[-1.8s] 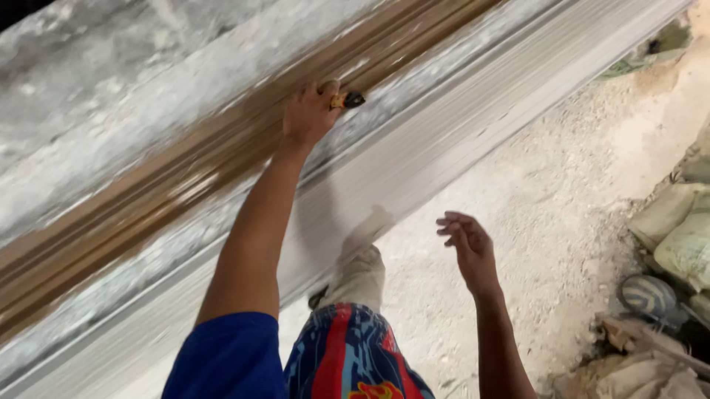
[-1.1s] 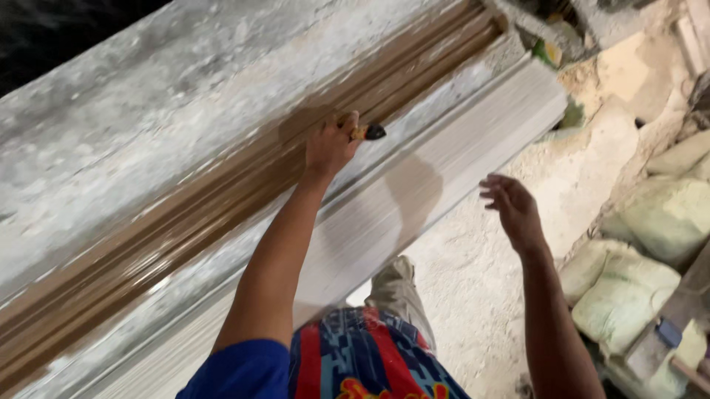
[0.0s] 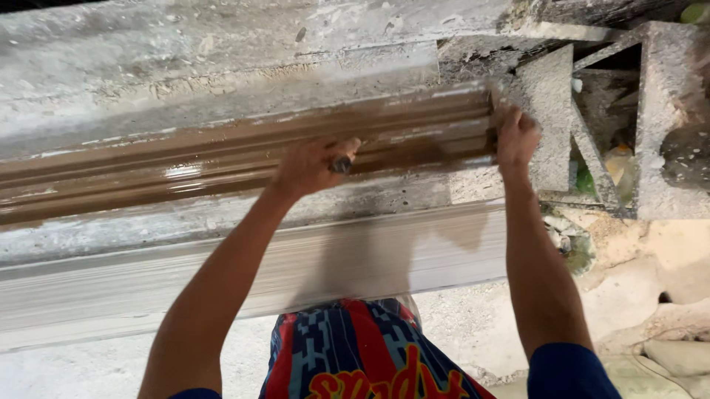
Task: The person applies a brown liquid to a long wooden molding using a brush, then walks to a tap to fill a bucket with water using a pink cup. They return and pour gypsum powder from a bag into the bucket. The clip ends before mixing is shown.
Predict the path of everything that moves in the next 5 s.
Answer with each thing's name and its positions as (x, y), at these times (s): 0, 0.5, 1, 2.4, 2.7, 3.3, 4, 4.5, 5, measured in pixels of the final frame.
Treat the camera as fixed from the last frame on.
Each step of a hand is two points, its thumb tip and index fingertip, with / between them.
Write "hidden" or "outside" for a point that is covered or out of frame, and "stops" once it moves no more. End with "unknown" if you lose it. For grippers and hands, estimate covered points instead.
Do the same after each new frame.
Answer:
paintbrush with black-tipped handle: (342, 162) (327, 97) (350, 117) (367, 185) (473, 174) (482, 153) (256, 165) outside outside
long brown molding: (222, 158) (206, 128) (190, 132) (227, 169) (192, 133) stops
left hand: (364, 163)/(369, 139) (354, 99)/(335, 89) (358, 123)/(360, 90) (378, 175)/(385, 158) (480, 172)/(486, 141) (492, 160)/(506, 135) (269, 173)/(254, 172) outside outside
right hand: (520, 94)/(501, 113) (514, 25)/(516, 41) (533, 42)/(506, 67) (520, 137)/(506, 137) (515, 158)/(505, 150) (542, 178)/(541, 168) (418, 168)/(415, 158) (121, 213)/(122, 207) outside

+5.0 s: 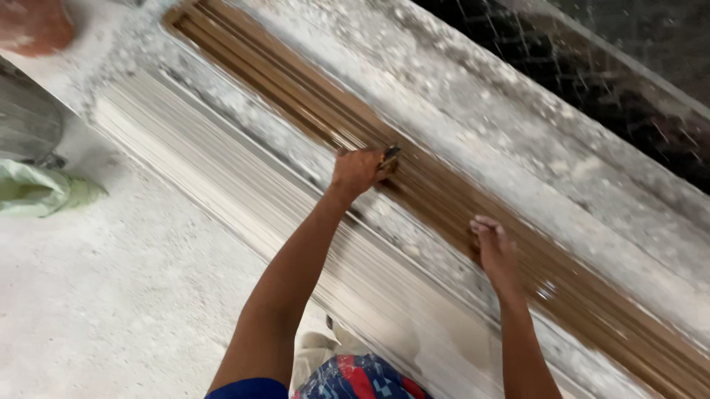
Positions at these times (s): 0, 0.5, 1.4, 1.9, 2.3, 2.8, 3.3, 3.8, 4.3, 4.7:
paintbrush with black-tipped handle: (388, 158) (240, 56) (208, 37) (304, 84) (414, 158) (529, 235) (678, 363) outside outside outside
left hand: (401, 166)/(390, 148) (251, 61)/(239, 55) (206, 50)/(211, 36) (291, 95)/(307, 90) (406, 174)/(419, 171) (524, 254)/(534, 247) (675, 378)/(670, 361) outside outside outside
right hand: (481, 224)/(476, 218) (373, 118)/(386, 110) (392, 171)/(392, 173) (390, 275)/(402, 271) (397, 336)/(413, 327) outside outside outside outside outside

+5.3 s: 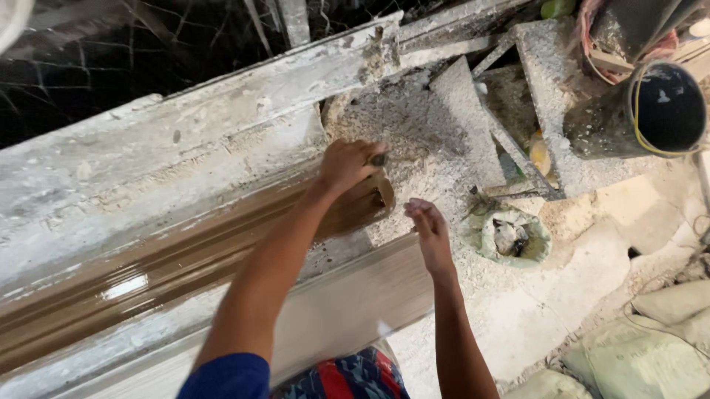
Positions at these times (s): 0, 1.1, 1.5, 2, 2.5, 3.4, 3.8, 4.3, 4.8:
paintbrush with black-tipped handle: (376, 160) (76, 290) outside outside outside outside outside outside outside
left hand: (391, 162)/(394, 143) (90, 285)/(81, 258) outside outside outside outside outside outside outside
right hand: (417, 210)/(411, 203) (234, 284)/(235, 276) (64, 359)/(70, 346) outside outside outside outside outside outside

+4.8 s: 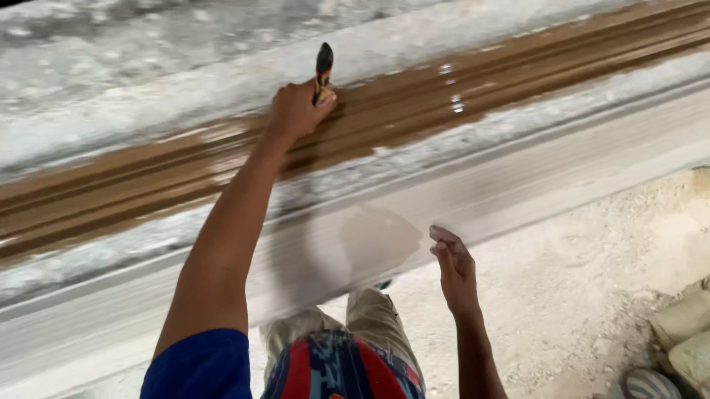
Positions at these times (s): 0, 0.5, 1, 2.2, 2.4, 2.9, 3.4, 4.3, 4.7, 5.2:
paintbrush with black-tipped handle: (323, 80) (445, 54) (582, 36) outside outside (589, 181) (469, 345) outside outside outside
left hand: (343, 92)/(328, 83) (477, 61)/(464, 52) (618, 32)/(594, 35) outside outside (633, 168)/(604, 167) (494, 351)/(474, 351) outside outside outside
right hand: (440, 243)/(434, 229) (605, 222)/(592, 212) (705, 154)/(693, 148) outside outside (680, 84)/(659, 88) (520, 261)/(505, 266) (143, 344)/(144, 345) outside outside

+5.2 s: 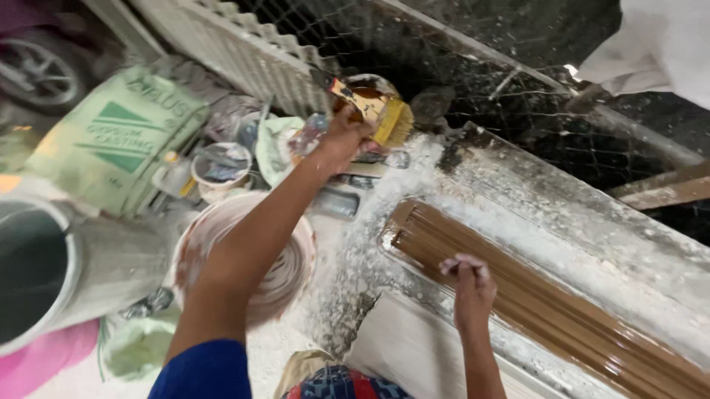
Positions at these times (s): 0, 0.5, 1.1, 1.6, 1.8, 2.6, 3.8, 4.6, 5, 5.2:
paintbrush with black-tipped handle: (372, 110) (383, 113) (403, 117) (403, 117) (403, 117) hidden hidden hidden hidden hidden
plaster-coated orange bucket: (250, 260) (250, 260) (250, 260) (263, 324) outside outside outside hidden hidden hidden
left hand: (376, 122)/(370, 105) (385, 111)/(386, 110) (198, 190)/(200, 177) (223, 275)/(215, 282) (268, 329)/(262, 329) outside outside outside outside outside
right hand: (465, 263)/(456, 259) (434, 297)/(425, 293) (359, 294)/(355, 288) (359, 379)/(356, 372) outside outside outside outside outside unknown

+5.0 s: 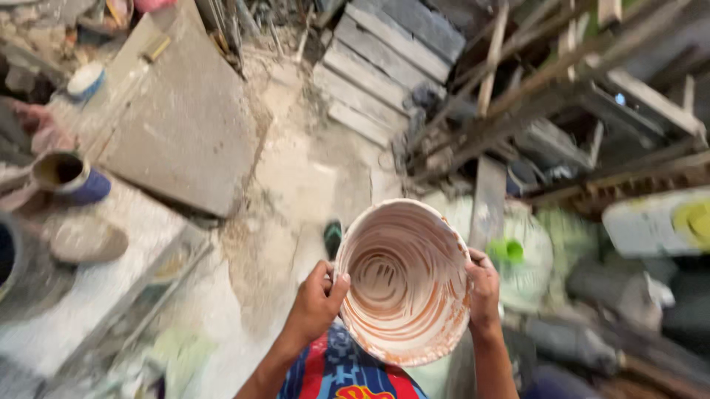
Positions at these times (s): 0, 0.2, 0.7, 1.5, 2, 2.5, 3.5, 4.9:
plaster-coated orange bucket: (403, 282) (413, 174) (366, 7) outside (321, 80) (291, 141) hidden (287, 118)
pink plastic cup: (153, 4) (153, 4) (153, 4) (153, 4) (153, 4) (147, 3) (135, 1) (251, 64)
left hand: (348, 273)/(342, 273) (362, 160)/(353, 167) (334, 21)/(329, 31) outside/(388, 10) (346, 95)/(346, 106) (304, 149)/(304, 154) (138, 16)/(132, 16) (269, 66)/(275, 73)
right hand: (470, 265)/(461, 251) (473, 155)/(463, 147) outside outside (291, 63)/(284, 71) (267, 132)/(253, 142) (265, 29)/(251, 24) (248, 21)/(241, 27)

